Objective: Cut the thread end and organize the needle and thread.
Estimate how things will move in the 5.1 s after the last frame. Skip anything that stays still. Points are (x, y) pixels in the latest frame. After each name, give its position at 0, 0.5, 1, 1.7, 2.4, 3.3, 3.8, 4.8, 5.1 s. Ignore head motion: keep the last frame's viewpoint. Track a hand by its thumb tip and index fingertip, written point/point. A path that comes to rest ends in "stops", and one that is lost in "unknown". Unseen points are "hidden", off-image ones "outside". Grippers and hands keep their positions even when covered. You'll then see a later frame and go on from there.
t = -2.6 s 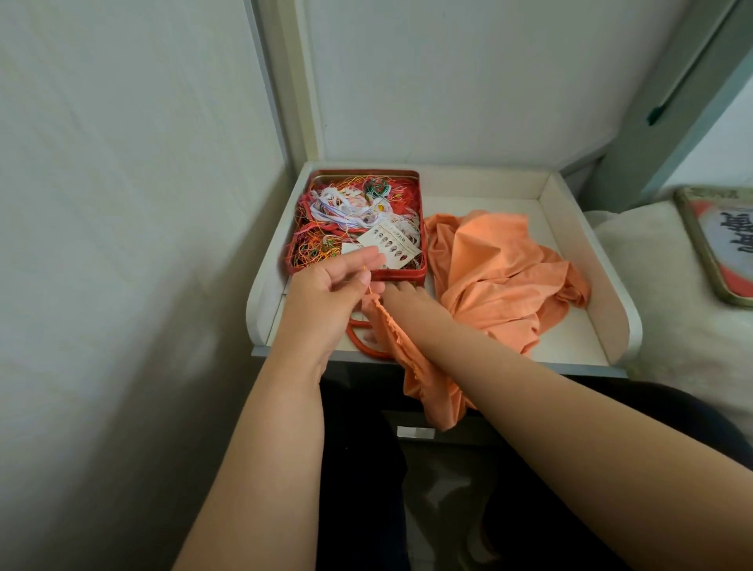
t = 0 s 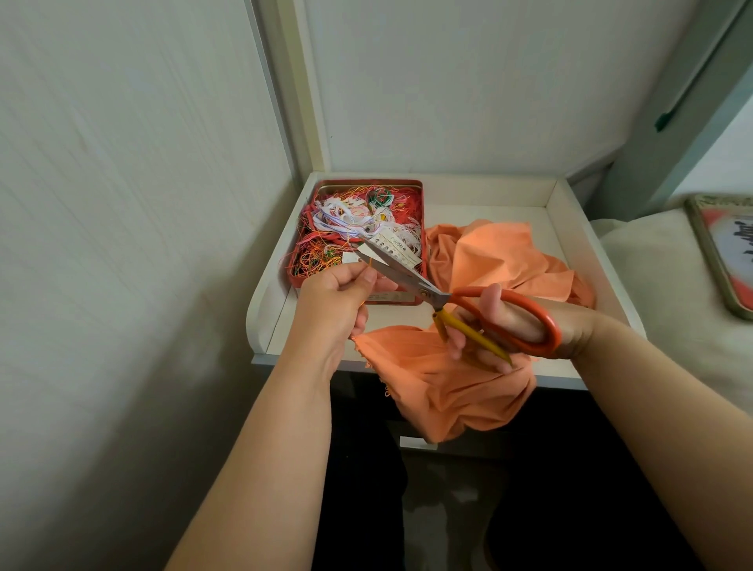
scissors with orange and yellow handles: hidden (437, 307) (437, 316) (461, 310) (470, 259) (386, 319) (399, 324) (433, 328) (433, 328)
orange garment: (471, 347) (468, 353) (469, 350) (471, 349) (472, 339) (479, 311) (492, 314) (499, 317) (502, 320)
left hand: (372, 270)/(383, 270) (364, 276)/(375, 276) (361, 277)/(374, 275) (366, 279)/(377, 279) (361, 279)/(373, 278) (354, 258)/(356, 243) (344, 271)/(345, 257) (333, 329)/(338, 328) (339, 326)/(345, 326)

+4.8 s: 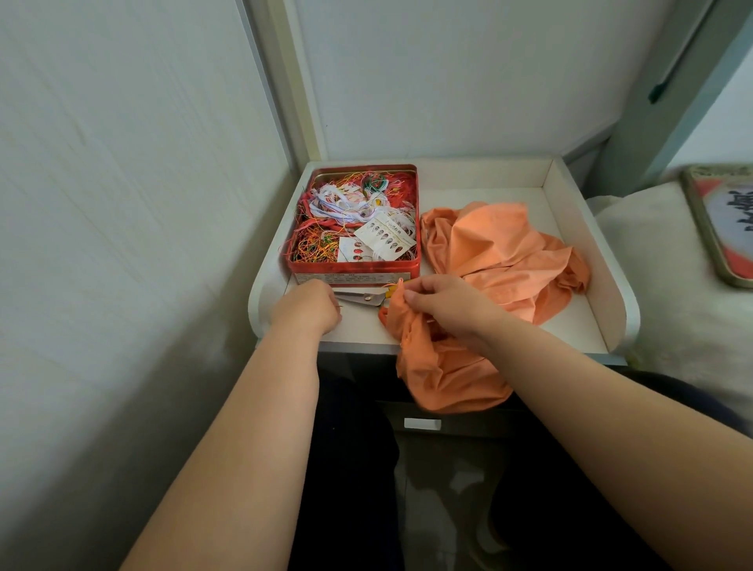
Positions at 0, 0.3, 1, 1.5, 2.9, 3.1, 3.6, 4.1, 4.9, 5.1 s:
orange thread: hidden hidden (403, 260) (398, 263) (406, 245) (403, 251) (400, 255) (403, 259) (395, 273) (401, 280)
left hand: (332, 313)/(337, 312) (337, 310)/(343, 309) (395, 283)/(400, 278) (400, 274)/(405, 276) (395, 264)/(401, 265) (392, 265)/(400, 267) (388, 260)/(398, 266) (402, 267)/(409, 271) (403, 281)/(405, 291) (408, 290)/(415, 297)
right hand: (402, 291)/(392, 295) (391, 280)/(390, 299) (394, 271)/(400, 278) (400, 257)/(400, 268) (406, 246)/(403, 257) (406, 247)/(405, 262) (409, 243)/(408, 256) (403, 245)/(408, 249) (399, 257)/(397, 256) (398, 254)/(401, 252)

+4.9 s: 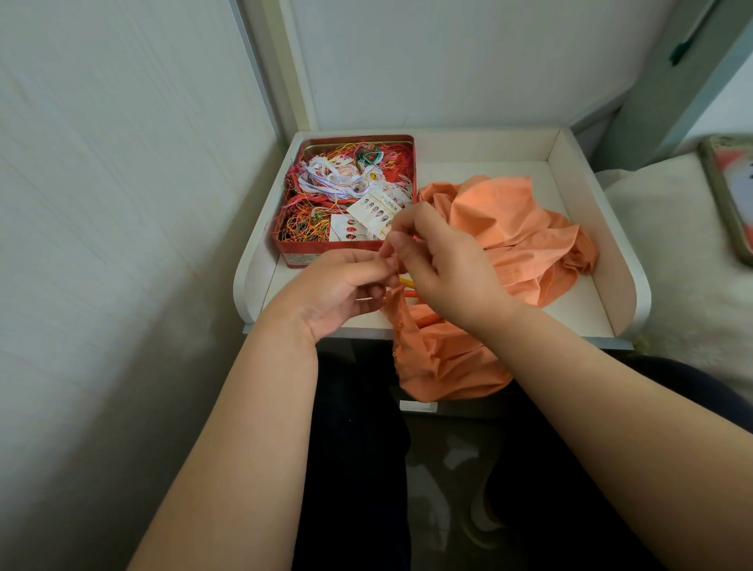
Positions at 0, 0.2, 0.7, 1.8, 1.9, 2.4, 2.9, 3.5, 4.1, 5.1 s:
orange garment: (501, 271) (502, 271) (516, 265) (510, 265) (509, 265) (470, 314) (470, 317) (470, 320) (477, 316) (478, 314)
left hand: (400, 261)/(402, 273) (406, 271)/(413, 279) (404, 266)/(416, 276) (408, 276)/(417, 288) (408, 271)/(414, 285) (395, 256)/(404, 259) (392, 255)/(396, 240) (382, 240)/(393, 216) (383, 241)/(392, 225) (369, 254)/(372, 258)
right hand: (396, 235)/(394, 234) (395, 232)/(398, 230) (399, 226)/(404, 233) (392, 234)/(387, 221) (393, 234)/(388, 221) (406, 218)/(409, 223) (400, 252)/(387, 256) (395, 243)/(389, 259) (409, 239)/(411, 246) (414, 247)/(419, 253)

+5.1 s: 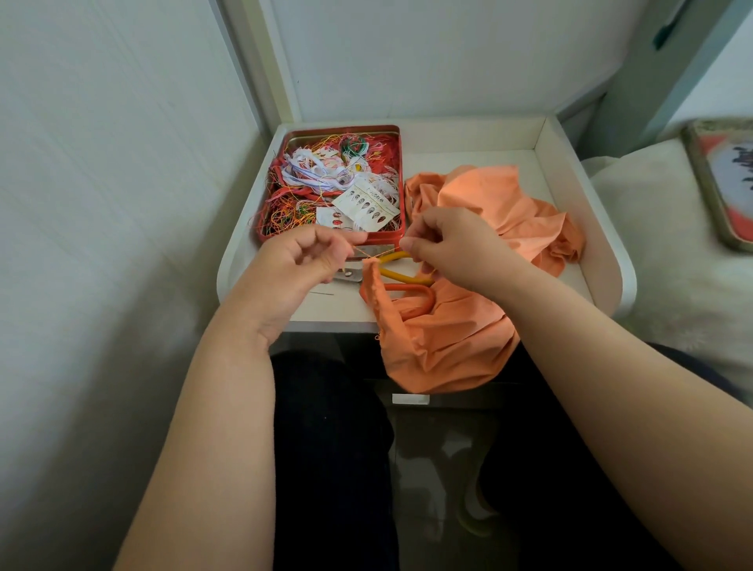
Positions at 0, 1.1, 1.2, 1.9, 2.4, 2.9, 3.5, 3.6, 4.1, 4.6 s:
orange garment: (465, 304) (463, 311) (462, 311) (467, 304) (465, 308) (470, 308) (473, 304) (472, 301) (467, 306) (458, 321)
orange thread: (374, 254) (379, 245) (381, 248) (382, 243) (392, 240) (399, 238) (386, 228) (396, 241) (382, 245) (398, 249)
left hand: (352, 246)/(355, 250) (375, 252)/(383, 254) (375, 252)/(383, 254) (385, 259)/(383, 242) (382, 243)/(392, 217) (388, 235)/(400, 211) (387, 228)/(361, 212) (379, 234)/(357, 217) (369, 219)/(381, 230) (395, 254)/(399, 263)
right hand: (399, 239)/(405, 244) (382, 255)/(369, 256) (380, 260)/(377, 262) (399, 234)/(395, 256) (392, 242)/(384, 245) (394, 242)/(395, 245) (427, 229)/(426, 230) (441, 237)/(433, 239) (420, 233)/(417, 239) (395, 224)/(392, 223)

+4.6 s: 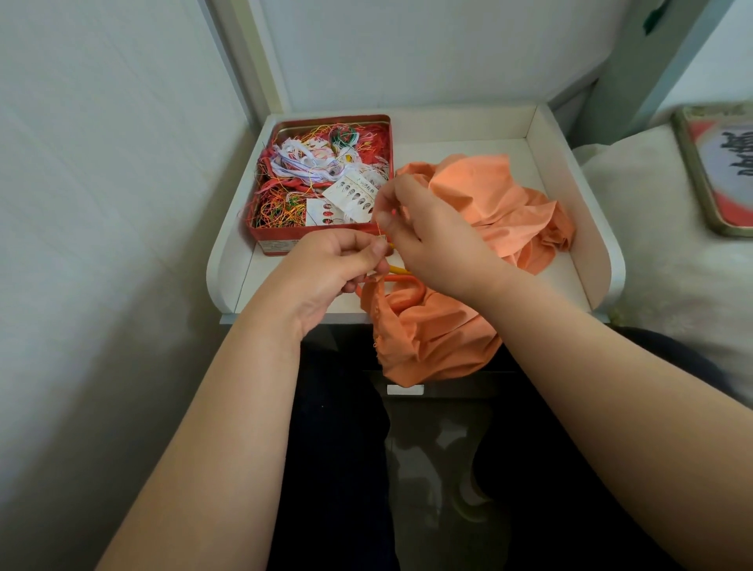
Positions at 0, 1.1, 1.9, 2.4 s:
orange garment: (447, 310) (453, 302) (451, 308) (455, 294)
orange thread: (387, 239) (364, 227) (370, 211) (373, 228)
left hand: (383, 244)/(388, 252) (365, 228)/(364, 208) (366, 210)/(361, 192) (355, 216)/(361, 213)
right hand: (383, 213)/(380, 212) (371, 239)/(371, 249) (370, 217)/(363, 225) (392, 203)/(397, 216)

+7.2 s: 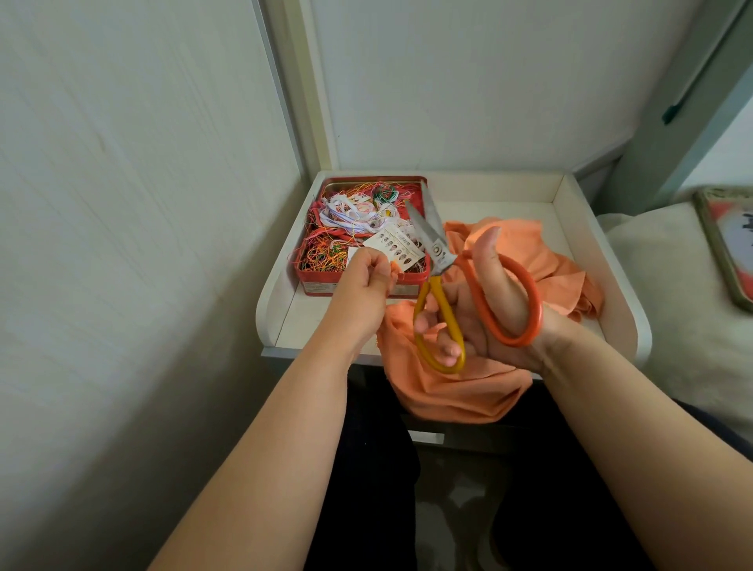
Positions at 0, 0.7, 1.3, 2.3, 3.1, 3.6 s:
scissors with orange and yellow handles: hidden (436, 222) (375, 231) stops
wooden needle case: hidden hidden hidden (364, 263) (379, 263) (401, 277)
left hand: (384, 258)/(390, 273) (346, 275)/(340, 298) (310, 282)/(306, 273) (354, 272)/(348, 252) (371, 271)/(365, 263) (390, 278)/(394, 269)

